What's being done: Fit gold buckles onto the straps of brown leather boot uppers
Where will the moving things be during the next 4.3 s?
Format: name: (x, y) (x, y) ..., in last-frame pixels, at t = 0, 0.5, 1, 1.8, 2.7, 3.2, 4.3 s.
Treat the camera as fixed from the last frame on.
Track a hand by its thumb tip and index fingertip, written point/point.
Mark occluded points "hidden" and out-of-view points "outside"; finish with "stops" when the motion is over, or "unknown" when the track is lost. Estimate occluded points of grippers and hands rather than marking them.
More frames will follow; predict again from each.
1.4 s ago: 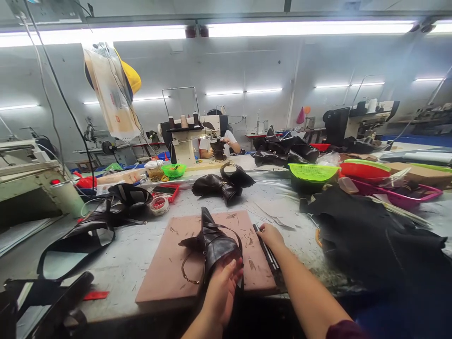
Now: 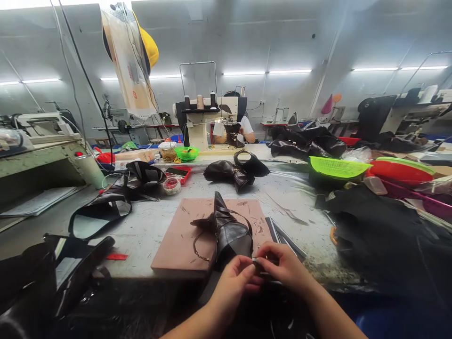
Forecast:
brown leather boot upper with buckle strap: (230, 235) (230, 235) (230, 235) (225, 271) (226, 281) (223, 271) (216, 266)
black reinforcement strip: (257, 266) (258, 276) (211, 286) (179, 283) hidden hidden hidden
left hand: (258, 264)/(255, 266) (259, 275)/(258, 278) (196, 247)/(196, 250) (168, 268)/(166, 263) (173, 263)/(176, 261) (178, 245)/(178, 247) (192, 253)/(193, 249)
right hand: (258, 254)/(256, 255) (265, 265)/(262, 273) (278, 331)/(263, 310) (224, 292)/(223, 278) (215, 314)/(217, 290) (220, 298)/(220, 275) (225, 289)/(219, 292)

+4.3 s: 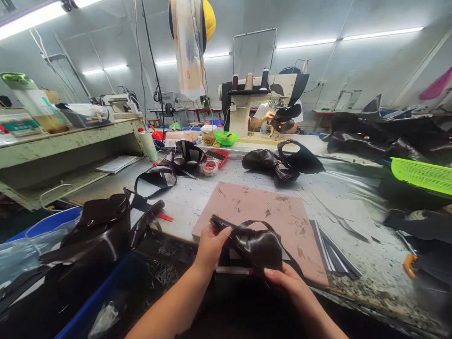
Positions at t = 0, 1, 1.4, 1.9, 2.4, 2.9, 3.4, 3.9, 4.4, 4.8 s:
brown leather boot upper with buckle strap: (254, 245) (255, 243) (255, 245) (257, 252) (265, 188) (267, 225) (270, 221) (266, 226) (266, 228) (261, 225)
left hand: (234, 226)/(234, 224) (256, 250)/(250, 239) (260, 257)/(256, 240) (226, 225)/(227, 227) (299, 254)/(310, 270) (244, 241)/(246, 244) (249, 213)/(248, 204) (259, 221)/(260, 231) (247, 208)/(251, 214) (278, 232)/(271, 247)
right hand: (265, 268)/(256, 268) (270, 266)/(264, 266) (269, 268)/(261, 261) (269, 272)/(262, 273) (331, 227)/(309, 203) (332, 229)/(321, 228) (312, 225)/(302, 232) (284, 235)/(281, 238) (287, 241)/(284, 244) (294, 249)/(288, 251)

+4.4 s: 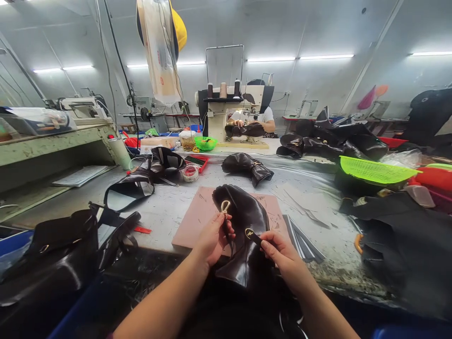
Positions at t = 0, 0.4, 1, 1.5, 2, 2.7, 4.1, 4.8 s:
brown leather boot upper with buckle strap: (244, 231) (239, 228) (236, 227) (239, 243) (238, 247) (240, 247) (236, 255) (237, 255)
left hand: (225, 213)/(229, 218) (252, 233)/(247, 248) (257, 248)/(253, 249) (253, 303)/(263, 302) (252, 294)/(249, 287) (257, 311)/(255, 306) (256, 303)/(251, 299) (257, 305)/(245, 299)
right hand: (261, 240)/(259, 244) (266, 246)/(263, 249) (265, 253)/(257, 240) (245, 329)/(250, 320) (277, 284)/(266, 278) (264, 275)/(254, 275) (273, 322)/(261, 333) (273, 309)/(269, 306)

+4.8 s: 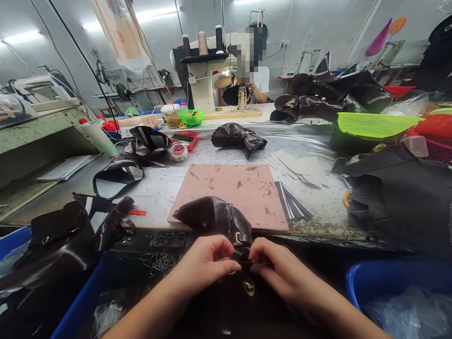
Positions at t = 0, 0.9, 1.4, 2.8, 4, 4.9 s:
left hand: (240, 266)/(230, 262) (245, 257)/(234, 258) (243, 247)/(231, 251) (245, 252)/(240, 254) (243, 256)/(241, 257) (238, 261)/(240, 268)
right hand: (257, 266)/(252, 265) (258, 280)/(245, 263) (248, 279)/(237, 284) (246, 252)/(256, 250) (250, 258)/(258, 261) (252, 265)/(249, 259)

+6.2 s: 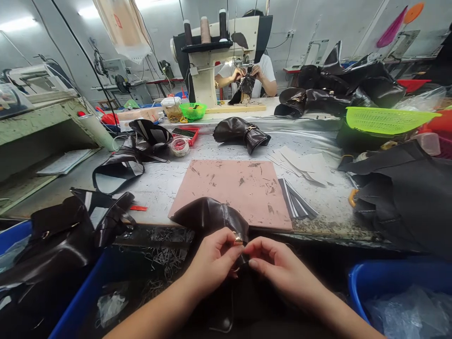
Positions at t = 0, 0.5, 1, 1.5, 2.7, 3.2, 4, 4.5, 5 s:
brown leather boot upper with buckle strap: (218, 222) (219, 223) (220, 222) (224, 253) (247, 181) (255, 168) stops
black fabric lining piece: (403, 189) (403, 189) (403, 189) (403, 189) (403, 189) (414, 189) (338, 240) (410, 241) (425, 244)
left hand: (246, 246)/(237, 251) (250, 247)/(238, 261) (236, 239)/(231, 251) (244, 223)/(236, 207) (261, 212)/(265, 194) unknown
right hand: (247, 262)/(245, 258) (243, 256)/(248, 278) (246, 254)/(251, 267) (249, 256)/(250, 258) (267, 197)/(268, 178) outside (423, 221)/(396, 224) unknown

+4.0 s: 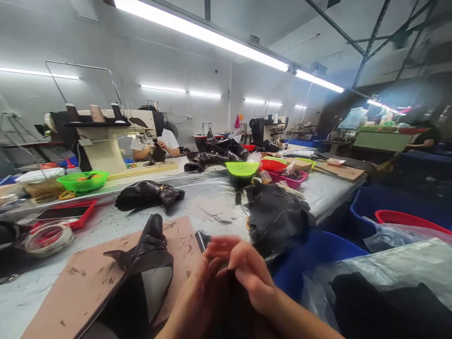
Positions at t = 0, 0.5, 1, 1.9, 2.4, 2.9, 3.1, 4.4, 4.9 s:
brown leather boot upper with buckle strap: (141, 278) (141, 278) (141, 278) (141, 278) (141, 278) (141, 278) (131, 296) (129, 296) (120, 313)
black fabric lining piece: (233, 306) (253, 285) (258, 283) (238, 269) (245, 264) (270, 264) (274, 257) outside outside
left hand: (205, 258)/(223, 242) (231, 252)/(222, 230) (262, 270)/(261, 239) (228, 231)/(229, 222) (231, 255)/(225, 235) outside/(195, 295) (109, 321)/(114, 276) unknown
right hand: (240, 271)/(236, 279) (285, 246)/(295, 202) (256, 224)/(238, 209) (251, 204)/(258, 209) (249, 219)/(246, 211) (267, 216)/(265, 210) (260, 236)/(257, 230) (162, 282)/(163, 270) (146, 287)/(149, 273)

